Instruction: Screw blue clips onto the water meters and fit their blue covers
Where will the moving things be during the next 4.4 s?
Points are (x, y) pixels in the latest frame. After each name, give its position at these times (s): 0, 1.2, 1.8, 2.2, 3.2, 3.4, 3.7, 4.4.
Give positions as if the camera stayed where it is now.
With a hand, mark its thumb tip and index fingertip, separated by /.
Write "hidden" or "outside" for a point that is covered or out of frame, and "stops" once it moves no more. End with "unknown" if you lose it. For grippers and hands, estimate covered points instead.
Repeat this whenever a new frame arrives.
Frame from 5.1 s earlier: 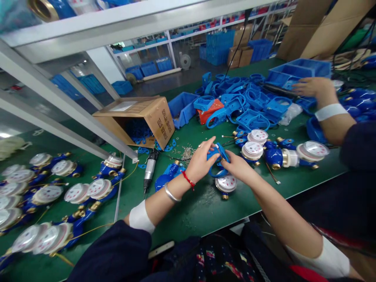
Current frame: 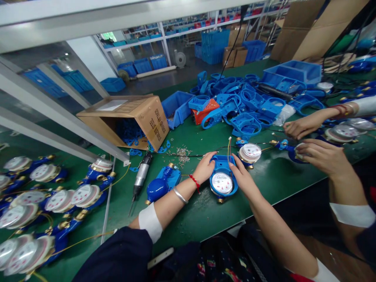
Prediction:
blue plastic meter cover: (223, 171) (209, 180) (206, 180) (202, 178) (200, 187) stops
blue water meter with white dial: (222, 183) (195, 182) (192, 185) (189, 184) (192, 190) stops
blue water meter with white dial: (250, 153) (250, 153) (307, 157) (306, 157) (246, 191) (241, 191) (243, 193) (243, 193)
blue plastic meter cover: (246, 125) (246, 125) (246, 125) (246, 125) (244, 124) (245, 125) (245, 134) (237, 144)
left hand: (214, 161)/(218, 153) (208, 190)/(203, 167) (202, 189)/(206, 173) (202, 191)/(202, 171) (257, 136)/(253, 136) (257, 135)/(252, 136) (253, 150)/(248, 152) (245, 161)/(240, 166)
right hand: (231, 164)/(232, 154) (242, 176)/(236, 171) (302, 151)/(313, 147) (307, 156)/(311, 150) (246, 191)/(253, 176) (240, 197)/(246, 176) (262, 182)/(260, 185) (268, 180)/(258, 172)

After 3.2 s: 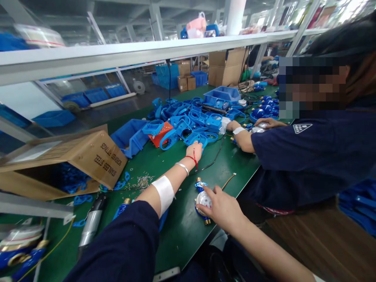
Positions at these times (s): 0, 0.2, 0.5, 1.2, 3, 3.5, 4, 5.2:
blue plastic meter cover: (196, 140) (196, 141) (194, 150) (186, 162) (194, 183) (196, 178) (196, 177) (201, 175)
left hand: (204, 149)/(202, 149) (202, 149)/(200, 150) (198, 164)/(196, 166) (187, 178)/(186, 183) (189, 174)/(192, 176) (190, 165)/(188, 165) (187, 166)/(185, 164) (189, 175)/(186, 164)
right hand: (198, 205)/(204, 187) (195, 213)/(197, 189) (211, 190)/(212, 193) (208, 188)/(204, 183) (191, 173)/(189, 175) unknown

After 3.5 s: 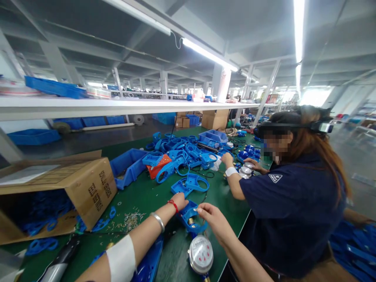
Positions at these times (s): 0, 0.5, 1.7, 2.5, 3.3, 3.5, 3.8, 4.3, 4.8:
blue water meter with white dial: (201, 254) (201, 254) (201, 254) (201, 254) (201, 254) (202, 252) (201, 255) (208, 250) (172, 250)
blue plastic meter cover: (192, 218) (192, 216) (200, 213) (201, 219) (201, 238) (201, 239) (200, 239) (202, 233) (193, 237)
left hand: (188, 201)/(186, 202) (185, 202)/(182, 200) (190, 212)/(187, 199) (190, 211)/(195, 194) (187, 221)/(188, 220) (185, 224)/(187, 219) (185, 229)/(187, 216) (199, 237)/(200, 241) (191, 251)/(186, 229)

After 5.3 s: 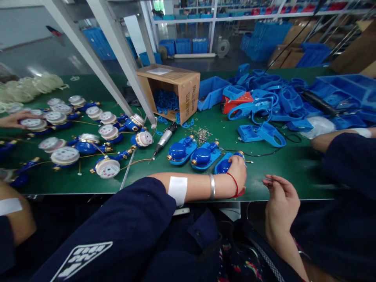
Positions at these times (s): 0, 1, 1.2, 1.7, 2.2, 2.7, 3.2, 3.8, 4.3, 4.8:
silver and black electric screwdriver: (165, 138) (181, 119) (211, 99) (319, 99) (338, 120) (364, 147) outside outside (321, 143) (289, 139)
left hand: (247, 176)/(243, 166) (172, 124)/(173, 112) (199, 109)/(200, 93) (219, 134)/(219, 134) (220, 130)/(220, 134) (263, 136)/(251, 142) (270, 141)/(258, 146) (262, 155)/(256, 163) (219, 181)/(218, 179) (221, 176)/(223, 172)

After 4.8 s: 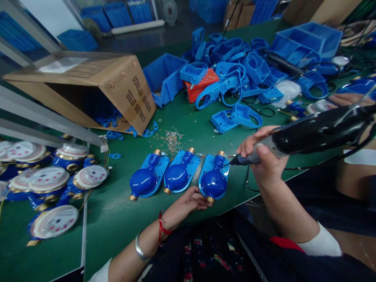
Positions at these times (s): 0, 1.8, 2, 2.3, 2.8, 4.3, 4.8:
blue water meter with white dial: (214, 183) (208, 193) (208, 193) (208, 193) (212, 186) (217, 185) (217, 185)
blue plastic meter cover: (214, 177) (207, 189) (207, 189) (207, 189) (211, 180) (217, 180) (217, 180)
silver and black electric screwdriver: (276, 143) hidden (289, 212) (274, 173) (239, 135) hidden hidden
left hand: (205, 206)/(206, 195) (198, 174)/(202, 174) (198, 176)/(203, 179) (201, 200)/(204, 195) (204, 208)/(207, 185) (190, 145)/(191, 146) (181, 171)/(182, 174)

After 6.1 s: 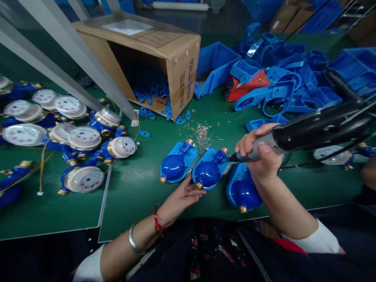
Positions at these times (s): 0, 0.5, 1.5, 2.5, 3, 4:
blue water meter with white dial: (208, 172) (215, 179) (213, 182) stops
silver and black electric screwdriver: (276, 140) (276, 110) (275, 112) (255, 128) (249, 131) (241, 132)
left hand: (201, 198)/(194, 172) (203, 214)/(202, 181) (197, 180)/(201, 182) (195, 168)/(205, 168) (199, 200)/(201, 177) (198, 197)/(201, 176)
right hand: (259, 146)/(261, 134) (255, 121)/(257, 102) (268, 109)/(270, 89) unknown

